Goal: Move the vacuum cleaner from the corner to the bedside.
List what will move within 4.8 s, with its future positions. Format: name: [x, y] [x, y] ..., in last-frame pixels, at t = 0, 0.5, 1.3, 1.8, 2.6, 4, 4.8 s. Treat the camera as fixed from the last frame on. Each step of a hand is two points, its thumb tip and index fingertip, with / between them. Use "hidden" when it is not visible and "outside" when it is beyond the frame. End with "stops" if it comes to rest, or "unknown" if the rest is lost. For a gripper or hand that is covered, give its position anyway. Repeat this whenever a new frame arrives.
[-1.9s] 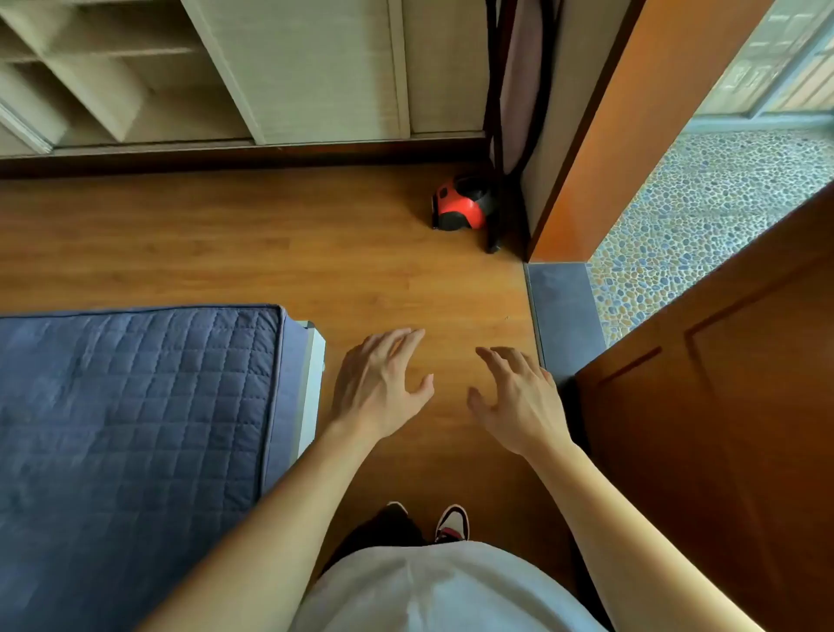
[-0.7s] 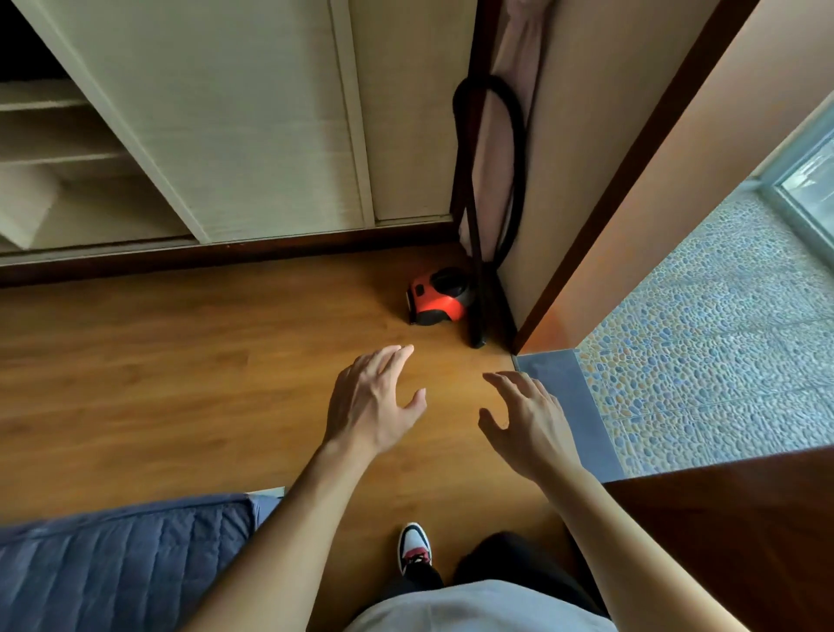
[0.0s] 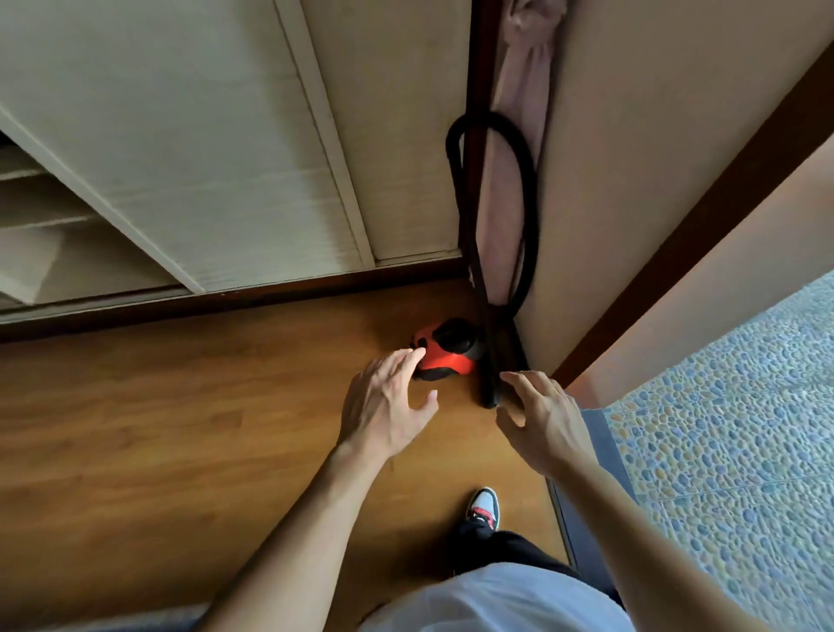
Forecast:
red and black vacuum cleaner: [447, 349] [447, 349] [447, 349] [447, 349] [451, 350] [433, 321] [378, 207]
left hand: [433, 392]/[417, 355] [439, 284]/[425, 258] [447, 258]/[441, 241] [462, 307]/[456, 292] [463, 324]/[460, 321] [446, 277]/[438, 281] [360, 116]/[356, 120]
right hand: [499, 413]/[506, 378] [496, 295]/[499, 273] [488, 261]/[493, 248] [479, 288]/[484, 279] [468, 289]/[474, 291] [448, 246]/[455, 244] [378, 48]/[390, 55]

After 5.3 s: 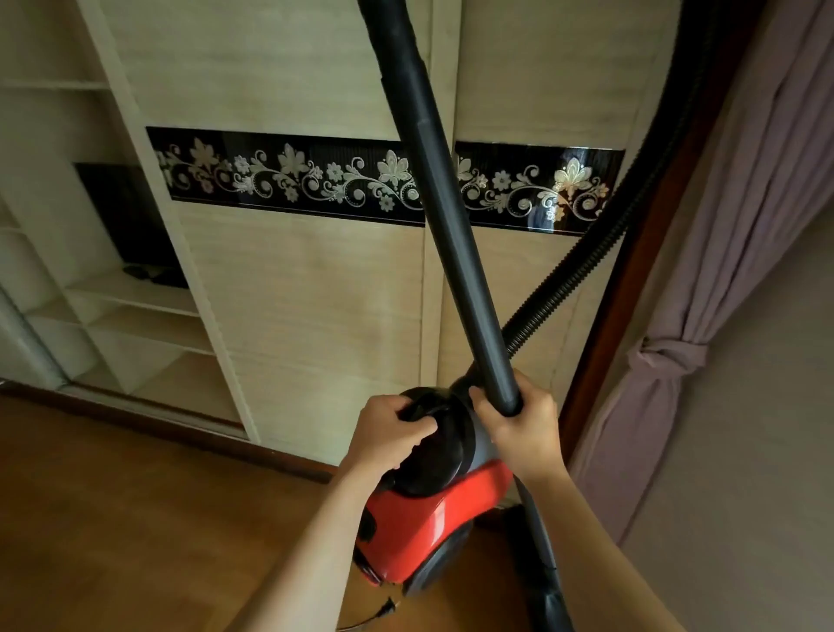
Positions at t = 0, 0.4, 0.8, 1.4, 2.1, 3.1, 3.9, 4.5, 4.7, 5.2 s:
red and black vacuum cleaner: [430, 489] [410, 536] [291, 587] [45, 536] outside outside outside outside outside outside
left hand: [430, 425]/[426, 434] [399, 453]/[401, 468] [263, 510]/[262, 533] [7, 482]/[3, 492] outside outside outside outside outside outside
right hand: [472, 395]/[476, 384] [430, 424]/[438, 420] [307, 460]/[317, 460] [56, 418]/[67, 416] outside outside outside outside outside outside

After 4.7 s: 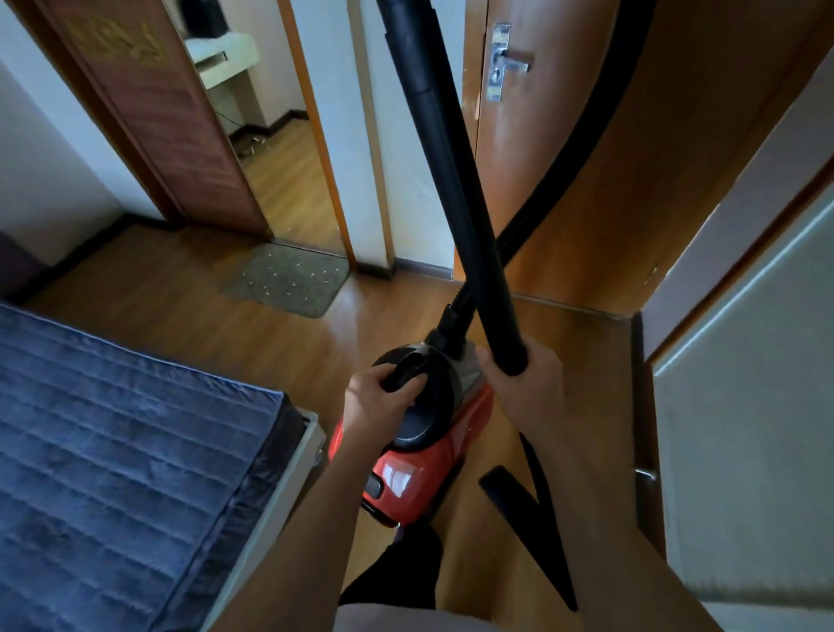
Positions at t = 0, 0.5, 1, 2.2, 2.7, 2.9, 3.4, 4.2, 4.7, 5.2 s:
red and black vacuum cleaner: [414, 437] [368, 280] [312, 219] [184, 162] [72, 157] [50, 155] outside outside outside outside
left hand: [420, 379]/[416, 388] [373, 252]/[370, 254] [309, 199]/[308, 206] [161, 157]/[164, 156] [59, 147]/[61, 151] [36, 146]/[37, 149] outside outside outside outside
right hand: [478, 352]/[499, 365] [399, 220]/[406, 222] [329, 167]/[329, 161] [168, 131]/[178, 130] [57, 121]/[69, 126] [36, 123]/[45, 124] outside outside outside outside

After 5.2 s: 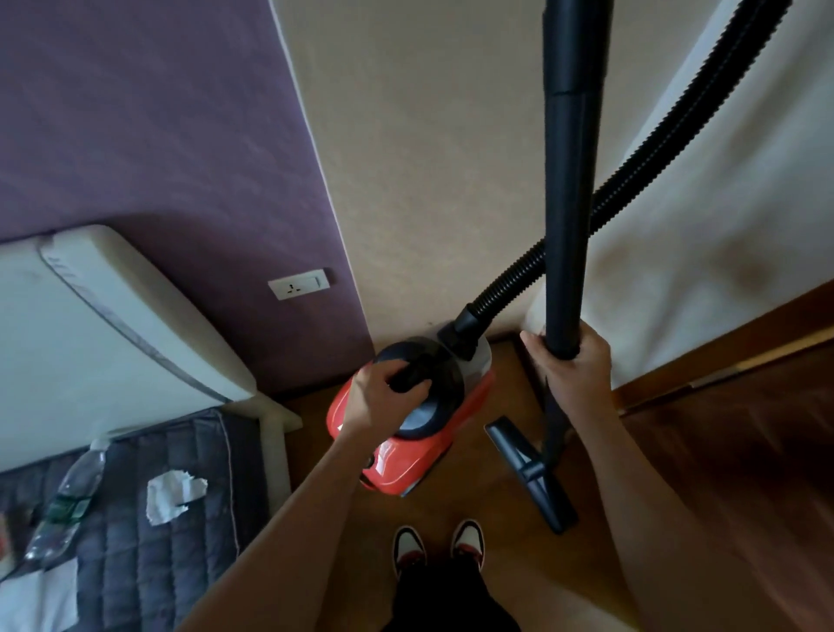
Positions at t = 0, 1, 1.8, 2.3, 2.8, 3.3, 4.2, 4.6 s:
red and black vacuum cleaner: [414, 417] [436, 403] [452, 407] [454, 404] [444, 409] stops
left hand: [423, 387]/[418, 383] [439, 392]/[440, 382] [456, 391]/[455, 387] [462, 384]/[460, 381] [453, 389]/[452, 386] [457, 393]/[456, 386] [459, 388]/[458, 381] [463, 388]/[461, 379]
right hand: [523, 338]/[545, 353] [497, 346]/[504, 349] [499, 339]/[504, 342] [507, 339]/[514, 344] [505, 343]/[511, 346] [506, 346]/[513, 347] [500, 352]/[516, 349] [511, 356]/[526, 356]

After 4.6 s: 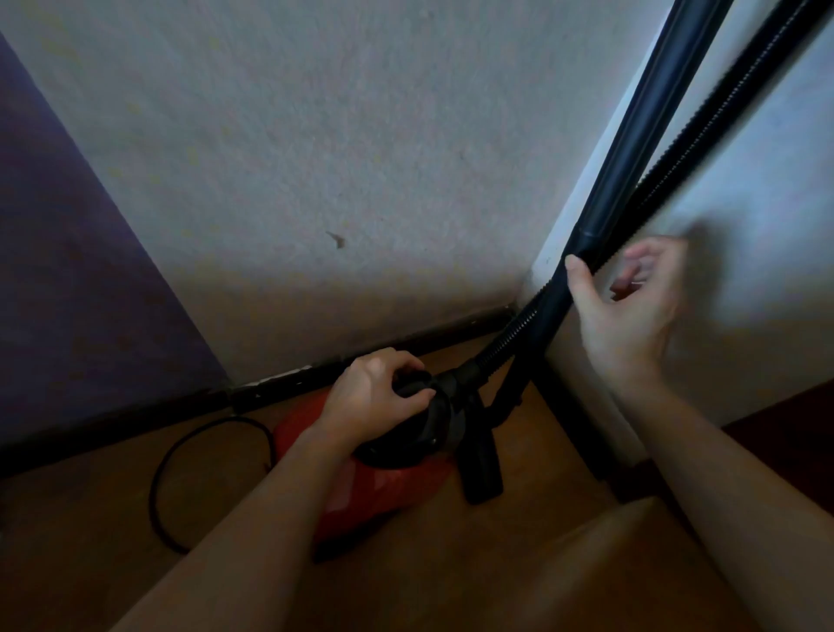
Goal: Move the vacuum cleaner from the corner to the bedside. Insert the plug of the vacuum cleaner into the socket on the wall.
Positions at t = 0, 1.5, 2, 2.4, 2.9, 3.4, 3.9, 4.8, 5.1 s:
red and black vacuum cleaner: [380, 463] [353, 468] [338, 475] [324, 482] [305, 482] [324, 473] stops
black power cord with plug: [160, 466] [160, 466] [224, 494] [147, 534] [154, 559] [173, 589] outside outside outside
left hand: [431, 390]/[424, 368] [287, 492]/[271, 439] [240, 592]/[246, 563] [197, 540]/[180, 592] [264, 470]/[269, 471] [276, 545]/[268, 543] [273, 549]/[263, 505] [308, 572]/[317, 558] [282, 549]/[240, 485]
right hand: [575, 262]/[622, 255] [337, 457]/[329, 420] [323, 458]/[322, 428] [313, 469]/[317, 438] [294, 470]/[307, 437] [310, 464]/[308, 430] [306, 469]/[308, 439] stops

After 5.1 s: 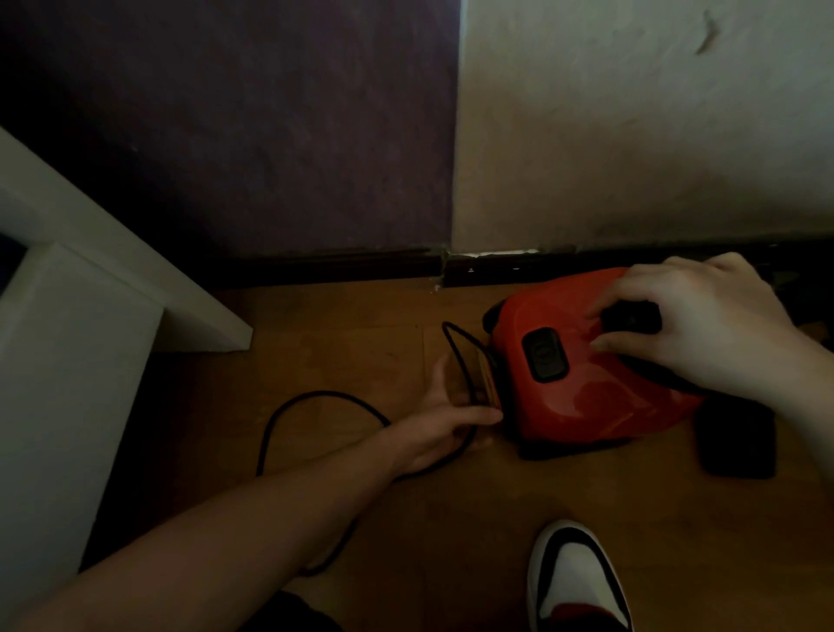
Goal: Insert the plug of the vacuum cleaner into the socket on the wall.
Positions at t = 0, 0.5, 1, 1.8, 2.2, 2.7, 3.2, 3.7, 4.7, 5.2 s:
red and black vacuum cleaner: [594, 362] [595, 363] [594, 366] [594, 357] [599, 362] [583, 366] [593, 366] [590, 357] [561, 368] [561, 368]
black power cord with plug: [397, 476] [400, 498] [410, 503] [424, 449] [411, 468] [421, 495] [456, 512] [437, 464] [363, 503] [370, 489]
left hand: [500, 428]/[455, 350] [488, 404]/[481, 373] [464, 457]/[477, 450] [468, 364]/[475, 345] [423, 414]/[449, 389] [488, 423]/[477, 435] [506, 443]/[500, 447] [446, 367]/[457, 358] [359, 444]/[383, 441] [337, 403]/[359, 377]
right hand: [583, 349]/[583, 317] [580, 346]/[578, 312] [583, 345]/[581, 313] [581, 348]/[579, 319] [584, 349]/[585, 318] [576, 344]/[578, 313] [580, 344]/[581, 314] [578, 346]/[580, 316] [369, 425]/[379, 407] [377, 432]/[376, 421]

